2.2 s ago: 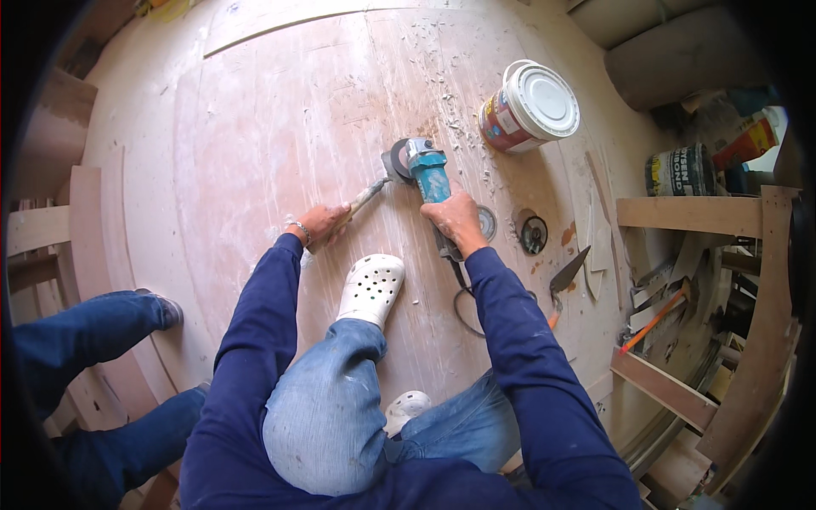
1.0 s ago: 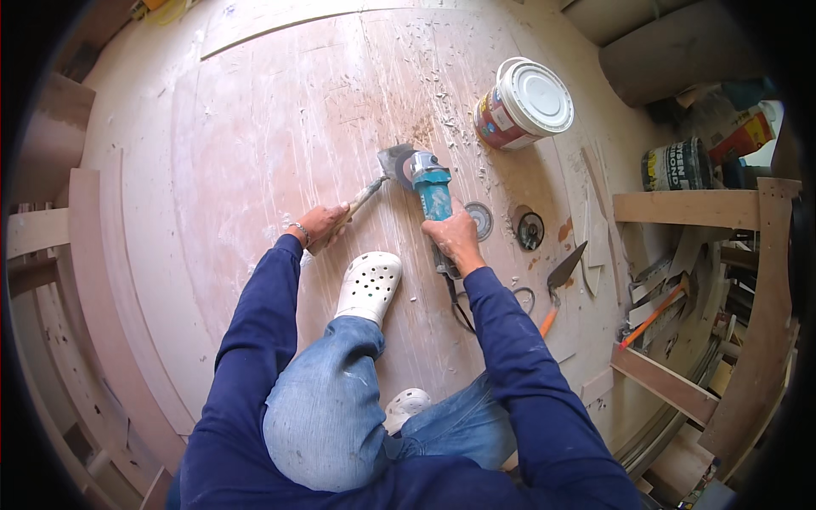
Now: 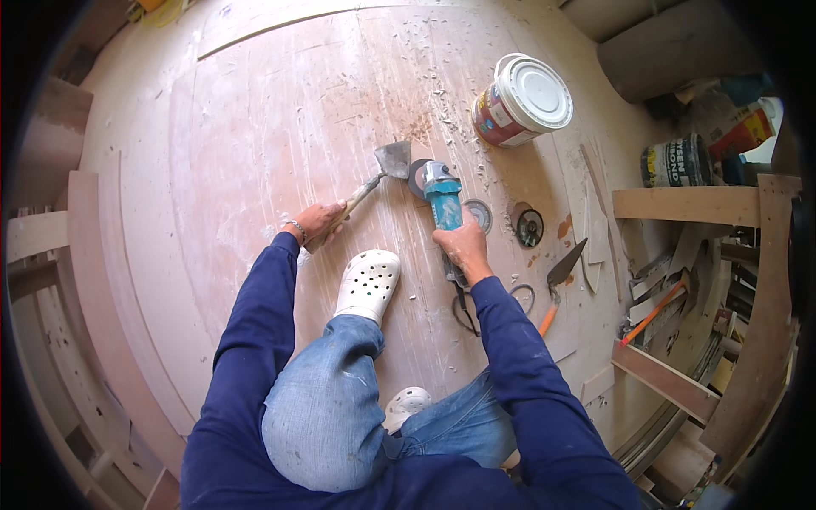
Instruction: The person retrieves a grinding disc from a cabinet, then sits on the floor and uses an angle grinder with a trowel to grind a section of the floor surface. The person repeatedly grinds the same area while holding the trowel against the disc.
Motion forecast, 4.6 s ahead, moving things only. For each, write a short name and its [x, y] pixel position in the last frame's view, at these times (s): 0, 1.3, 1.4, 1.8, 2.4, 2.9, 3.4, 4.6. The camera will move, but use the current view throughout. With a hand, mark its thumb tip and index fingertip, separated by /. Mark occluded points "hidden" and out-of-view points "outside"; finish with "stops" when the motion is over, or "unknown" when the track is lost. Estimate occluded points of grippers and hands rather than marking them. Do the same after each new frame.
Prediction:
teal angle grinder: [445, 207] [426, 191] [433, 185] [425, 180] [426, 183] [432, 189] [431, 189] [437, 203]
right hand: [437, 233]/[456, 211] [427, 217]/[441, 202] [426, 214]/[441, 199] [425, 210]/[439, 190] [422, 209]/[437, 189] [427, 217]/[440, 197] [426, 215]/[440, 196] [431, 228]/[445, 212]

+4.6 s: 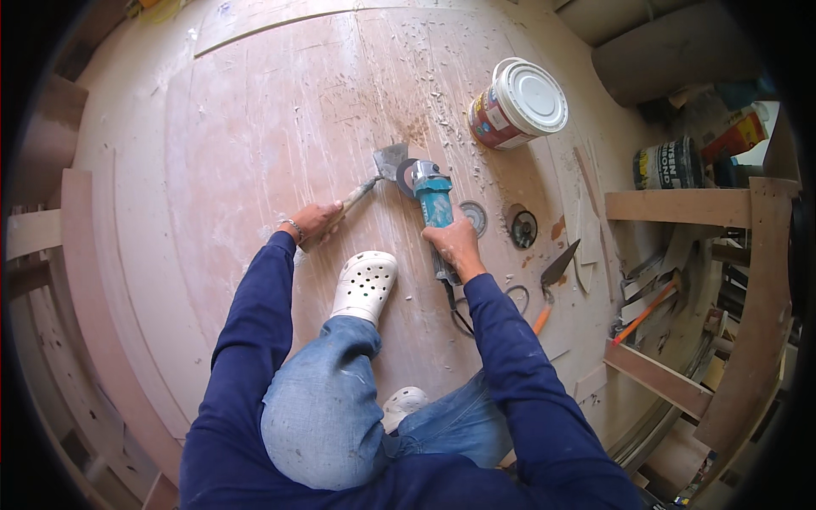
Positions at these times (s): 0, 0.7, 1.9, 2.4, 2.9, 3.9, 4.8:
teal angle grinder: [435, 205] [478, 213] [448, 209] [482, 221] [466, 215] [450, 195] [472, 213]
wooden-handled trowel: [357, 194] [360, 172] [369, 195] [363, 176] [380, 183] stops
left hand: [343, 203]/[341, 223] [348, 189]/[338, 204] [350, 201]/[345, 224] [349, 198]/[337, 193] [353, 208]/[351, 198] stops
right hand: [428, 230]/[442, 214] [465, 235]/[485, 215] [442, 235]/[459, 213] [469, 243]/[489, 222] [466, 245]/[485, 214] [453, 225]/[466, 189] [473, 243]/[489, 209]

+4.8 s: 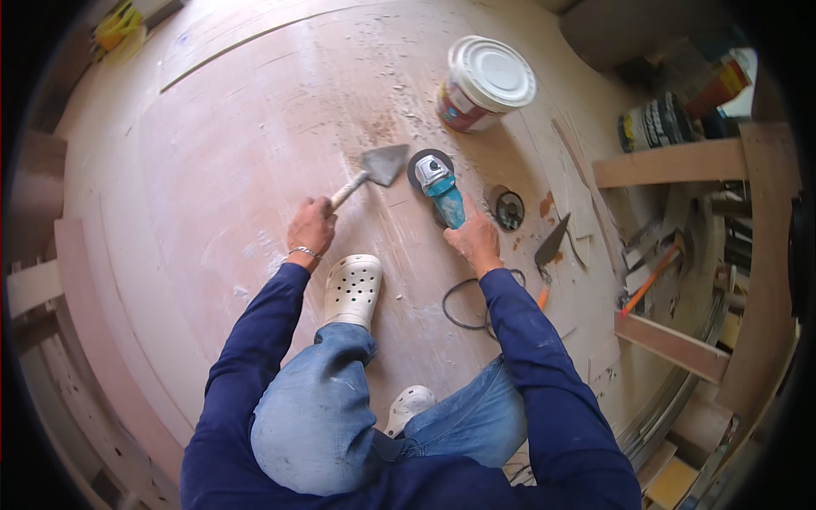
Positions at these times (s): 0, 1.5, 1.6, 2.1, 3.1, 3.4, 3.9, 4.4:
teal angle grinder: [446, 200] [581, 290] [537, 253] [445, 190] [411, 178] [418, 171] [414, 170] [410, 173]
wooden-handled trowel: [353, 185] [323, 165] stops
orange-handled trowel: [546, 256] [494, 214] [422, 185] [380, 186] [371, 191] stops
left hand: [330, 216]/[324, 209] [442, 240]/[439, 218] [384, 217]/[372, 199] [368, 217]/[361, 206] [368, 215]/[362, 205] [363, 216]/[358, 206] [354, 213]/[353, 199] [354, 210]/[353, 196]
right hand: [452, 231]/[464, 193] [561, 308]/[583, 294] [520, 277]/[546, 254] [452, 222]/[465, 185] [432, 203]/[423, 167] [441, 192]/[427, 157] [440, 189]/[423, 157] [436, 190]/[417, 158]

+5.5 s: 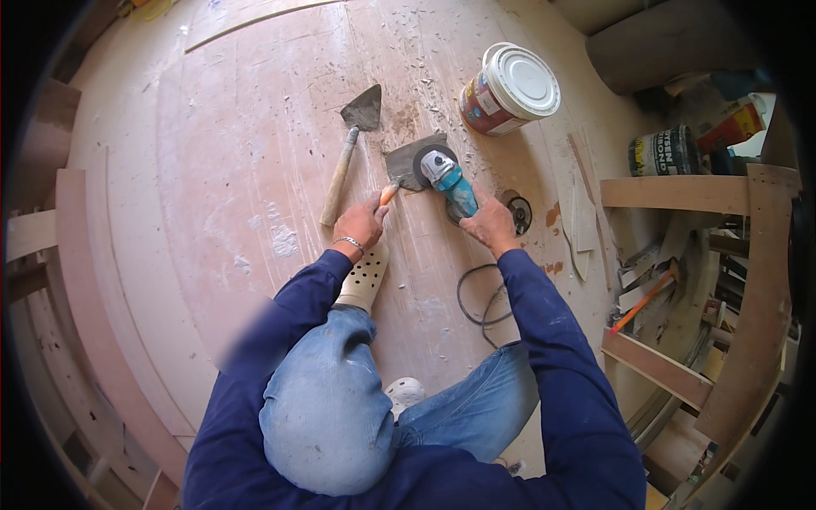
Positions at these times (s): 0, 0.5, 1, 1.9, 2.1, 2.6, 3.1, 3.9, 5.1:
teal angle grinder: [456, 190] [444, 215] [456, 206] [450, 186] [449, 201] [443, 179] [483, 179] [447, 190] [422, 180]
orange-handled trowel: [402, 175] [402, 174] [403, 173] [402, 174] [401, 172] [403, 182] [409, 176] [386, 172] [377, 183]
right hand: [466, 220]/[473, 184] [448, 244]/[464, 207] [460, 238]/[474, 201] [456, 218]/[466, 181] [455, 232]/[465, 195] [457, 202]/[454, 166] [484, 209]/[499, 175] [446, 218]/[462, 190] [426, 208]/[442, 175]

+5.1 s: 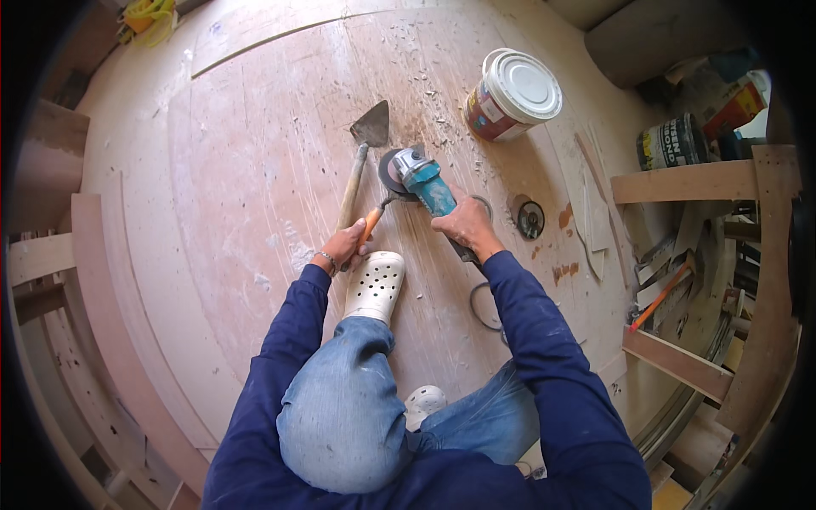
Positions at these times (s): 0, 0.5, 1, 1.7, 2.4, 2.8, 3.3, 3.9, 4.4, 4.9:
teal angle grinder: [432, 191] [450, 216] [438, 223] [450, 218] [454, 219] [448, 208] [446, 208] [492, 228] [440, 218] [436, 218]
orange-handled trowel: [389, 196] [394, 188] [389, 188] [397, 187] [394, 186] [391, 188] [392, 187] [397, 178] [395, 180] [391, 184]
left hand: [364, 217]/[371, 242] [365, 218]/[373, 241] [362, 216]/[369, 240] [364, 216]/[370, 240] [360, 216]/[368, 239] [358, 216]/[365, 240] [361, 216]/[367, 239] [386, 218]/[373, 214] [386, 225]/[375, 216] [385, 227]/[373, 217]
right hand: [438, 219]/[452, 185] [449, 243]/[464, 215] [438, 252]/[456, 219] [446, 246]/[466, 217] [451, 247]/[474, 218] [446, 235]/[462, 207] [446, 236]/[465, 206] [486, 259]/[510, 226] [444, 250]/[461, 215] [441, 250]/[456, 212]

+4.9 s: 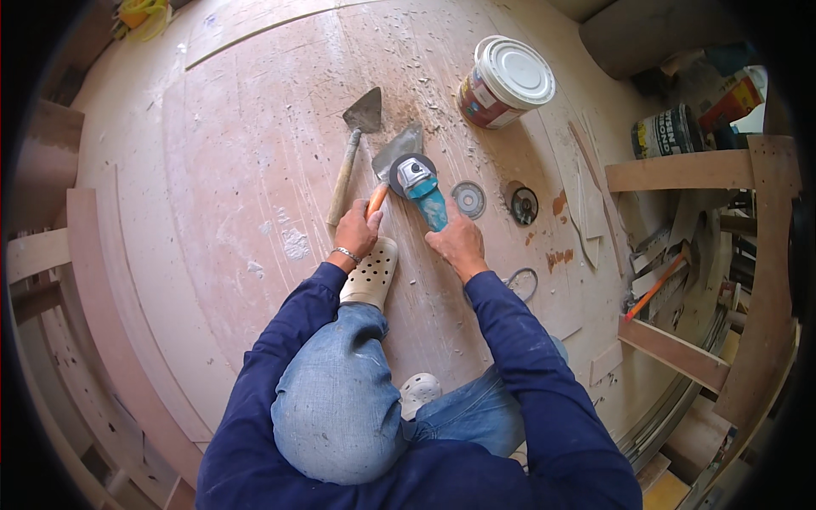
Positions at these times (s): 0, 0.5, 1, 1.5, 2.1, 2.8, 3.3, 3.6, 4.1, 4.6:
teal angle grinder: [430, 203] [425, 196] [427, 197] [438, 186] [447, 179] [439, 176] [444, 176] [441, 188] [430, 183] [431, 178]
orange-handled trowel: [385, 170] [386, 176] [389, 189] [398, 187] [405, 185] [406, 184] [407, 186] [396, 183] stops
left hand: [379, 212]/[367, 203] [373, 217]/[363, 204] [360, 222]/[357, 204] [363, 209]/[367, 194] [364, 197]/[369, 187] [364, 190]/[372, 182] [364, 194]/[366, 187] [357, 201]/[357, 188] stops
right hand: [435, 235]/[450, 197] [436, 230]/[445, 192] [441, 227]/[443, 185] [454, 212]/[450, 172] [465, 208]/[463, 168] [461, 205]/[456, 165] [465, 206]/[459, 167] [458, 216]/[457, 176] [447, 210]/[444, 172] [451, 202]/[443, 166]

